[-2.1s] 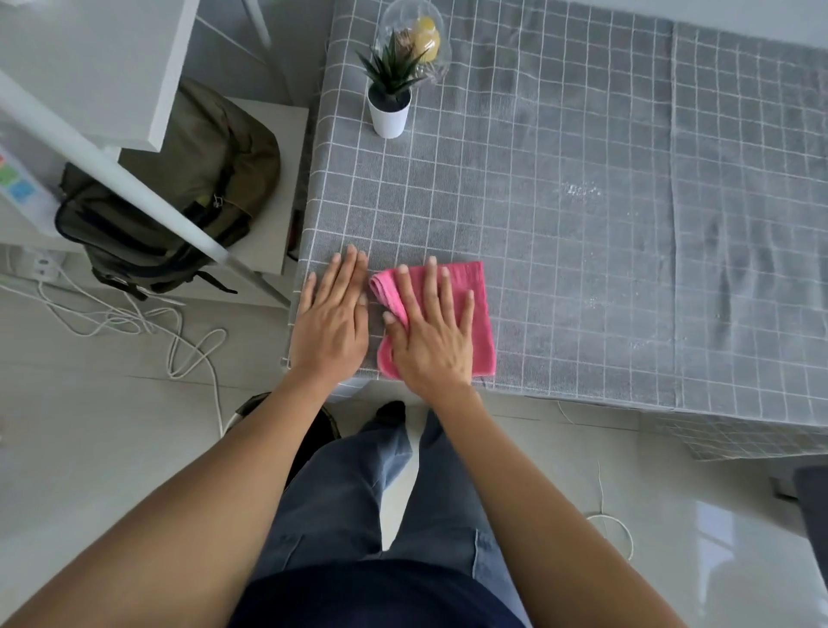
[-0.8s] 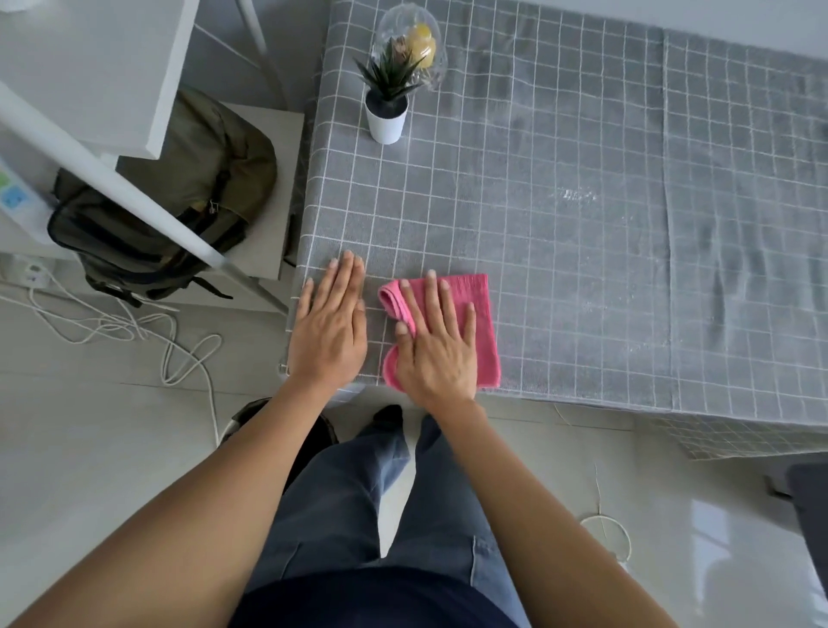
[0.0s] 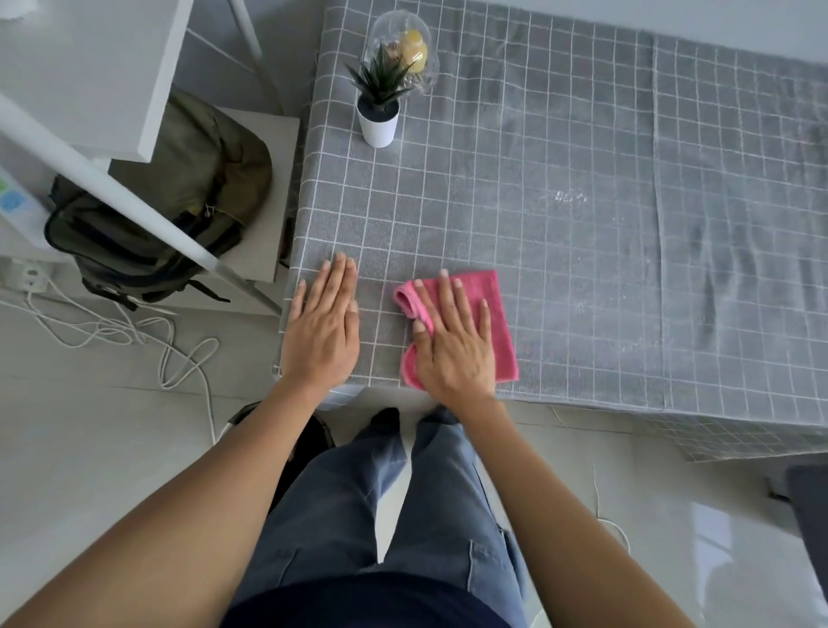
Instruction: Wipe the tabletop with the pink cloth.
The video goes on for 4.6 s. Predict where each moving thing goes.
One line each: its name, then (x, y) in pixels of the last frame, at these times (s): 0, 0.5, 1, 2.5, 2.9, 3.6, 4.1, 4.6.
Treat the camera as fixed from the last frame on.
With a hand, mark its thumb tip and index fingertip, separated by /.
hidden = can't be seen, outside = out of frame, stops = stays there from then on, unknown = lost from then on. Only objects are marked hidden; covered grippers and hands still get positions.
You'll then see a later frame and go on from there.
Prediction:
pink cloth: (457, 329) (538, 329) (592, 334) (625, 334) (671, 340) (698, 370) (671, 343) (612, 340)
left hand: (350, 303)/(347, 263) (355, 301)/(347, 261) (501, 302)/(496, 262) (516, 306)/(507, 266) stops
right hand: (423, 318)/(428, 276) (508, 311)/(517, 274) (563, 314)/(567, 277) (593, 324)/(596, 285) (646, 312)/(662, 283) (669, 343)/(694, 310) (645, 321)/(661, 287) (579, 326)/(583, 288)

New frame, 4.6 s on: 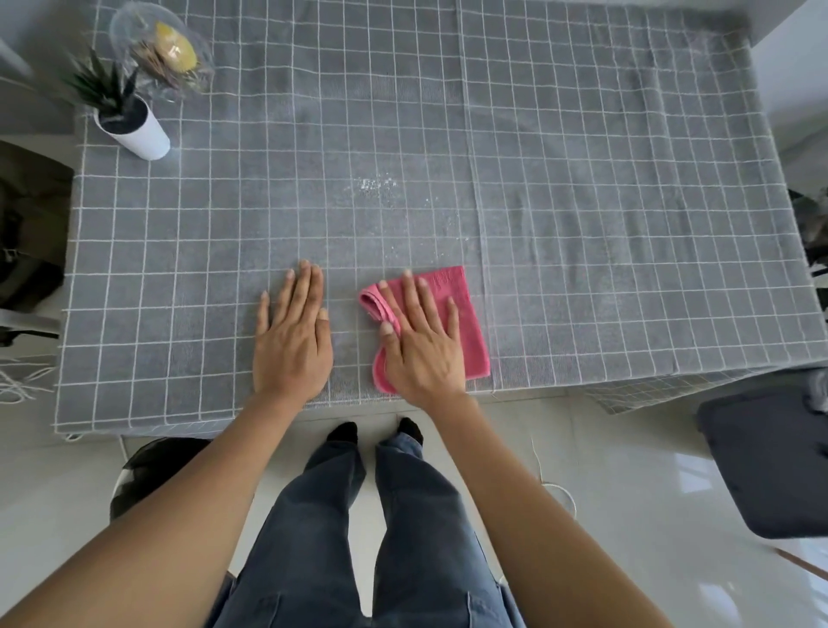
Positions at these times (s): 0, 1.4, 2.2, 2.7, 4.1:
pink cloth: (426, 329) (469, 265) (462, 239) (494, 225) (460, 231)
left hand: (320, 311)/(310, 270) (278, 218)/(269, 177) stops
right hand: (389, 320)/(390, 279) (436, 238)/(456, 207) (430, 215)/(448, 184) (463, 204)/(480, 175) (430, 210)/(443, 179)

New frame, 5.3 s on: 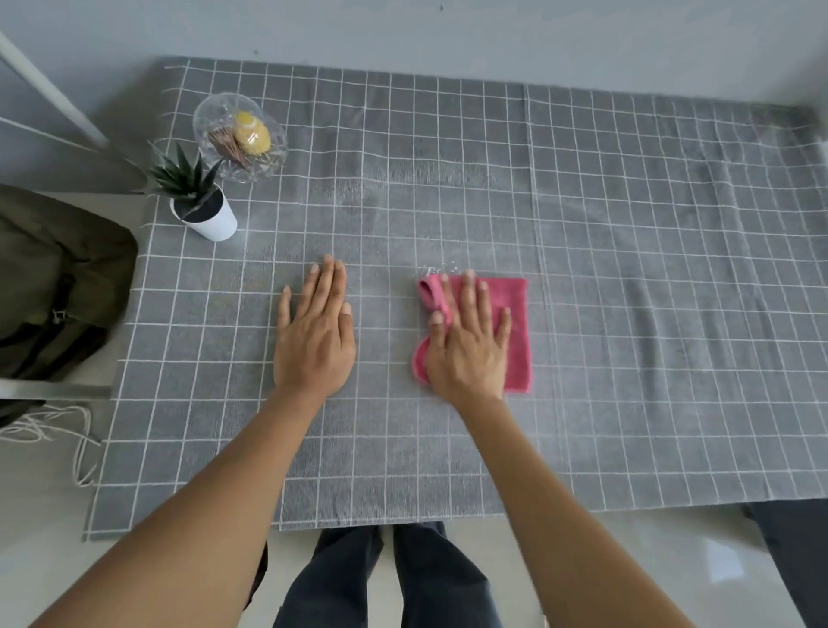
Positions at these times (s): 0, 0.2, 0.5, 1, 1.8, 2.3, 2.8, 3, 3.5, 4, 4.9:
pink cloth: (475, 333) (457, 339) (569, 328) (450, 338) (536, 317) (471, 289) (406, 298) (456, 284) (415, 278) (498, 272) (436, 307)
left hand: (341, 307)/(334, 264) (341, 307)/(334, 265) (340, 306)/(333, 263) (341, 307)/(335, 265) (311, 252)/(304, 213) stops
right hand: (440, 311)/(458, 271) (424, 329)/(424, 287) (539, 303)/(555, 273) (412, 329)/(410, 288) (507, 285)/(526, 254) (440, 268)/(452, 233) (369, 283)/(374, 245) (424, 266)/(429, 232) (380, 263)/(385, 225) (468, 243)/(485, 213) (402, 295)/(400, 258)

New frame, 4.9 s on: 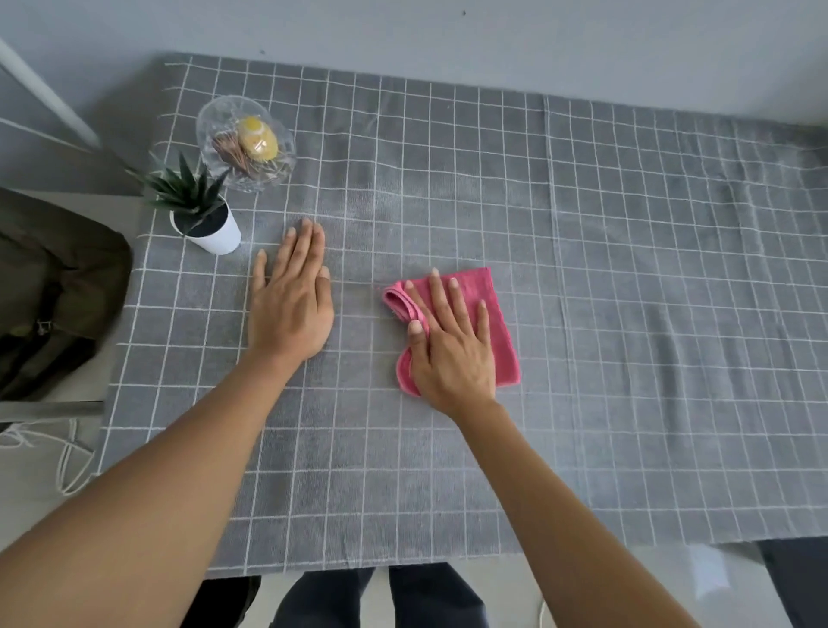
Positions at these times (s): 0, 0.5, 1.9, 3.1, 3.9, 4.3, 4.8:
pink cloth: (453, 331) (417, 347) (380, 297) (461, 362) (460, 391) (455, 381) (456, 375)
left hand: (318, 272)/(312, 227) (318, 271)/(311, 226) (274, 289)/(266, 244) (289, 314)/(274, 269) (436, 452)/(428, 395) (451, 444)/(436, 383) (435, 427)/(427, 367)
right hand: (417, 319)/(415, 278) (379, 336)/(377, 293) (336, 289)/(333, 250) (414, 349)/(436, 301) (491, 453)/(498, 387) (497, 426)/(499, 371) (522, 428)/(509, 373)

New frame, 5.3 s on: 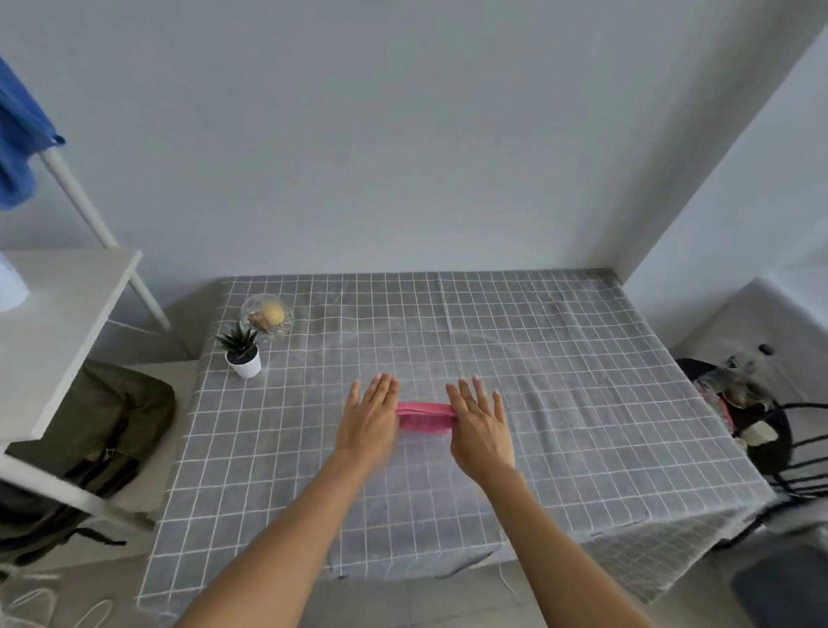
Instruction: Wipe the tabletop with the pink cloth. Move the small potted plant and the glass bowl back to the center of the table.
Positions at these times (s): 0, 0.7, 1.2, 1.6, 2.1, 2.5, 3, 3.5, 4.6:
pink cloth: (424, 416) (565, 415) (632, 376) (629, 440) (639, 456) (630, 448) stops
left hand: (390, 407)/(394, 368) (544, 395)/(540, 364) (599, 378)/(601, 342) (613, 470)/(615, 430) (626, 486)/(621, 447) (612, 445)/(595, 415) (612, 453)/(592, 421) (572, 420)/(546, 392) (291, 456)/(257, 434)
right hand: (462, 413)/(455, 374) (597, 406)/(580, 382) (666, 371)/(647, 348) (680, 462)/(658, 432) (692, 480)/(673, 436) (645, 441)/(634, 413) (645, 444)/(639, 414) (627, 414)/(620, 385) (373, 404)/(369, 376)

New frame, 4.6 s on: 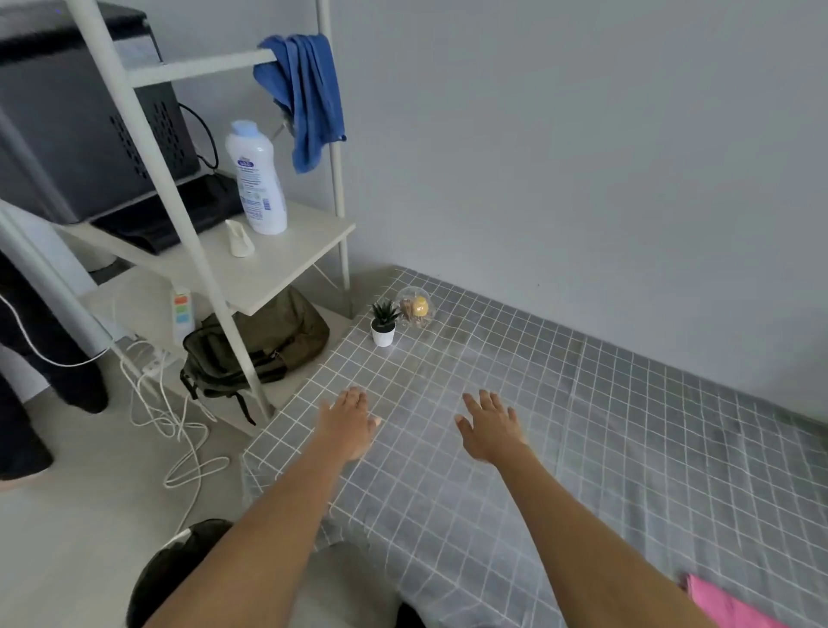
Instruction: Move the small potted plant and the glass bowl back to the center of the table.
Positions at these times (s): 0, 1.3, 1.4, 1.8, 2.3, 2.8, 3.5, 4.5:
small plant in white pot: (383, 325) (383, 325) (383, 325) (385, 326) (377, 325) (433, 335) (545, 391) (547, 395)
glass bowl with yellow item: (414, 306) (414, 306) (414, 306) (411, 307) (434, 316) (508, 361) (607, 440) (602, 424)
left hand: (377, 415)/(363, 386) (394, 339)/(367, 313) (397, 338)/(371, 316) (396, 332)/(376, 321) (387, 331)/(368, 318) (439, 348)/(420, 323) (551, 406)/(532, 377) (552, 411)/(535, 375)
right hand: (460, 414)/(468, 389) (407, 307)/(419, 275) (403, 312)/(414, 279) (399, 326)/(410, 291) (416, 329)/(436, 296) (483, 373)/(516, 337) (578, 448)/(619, 416) (578, 426)/(623, 399)

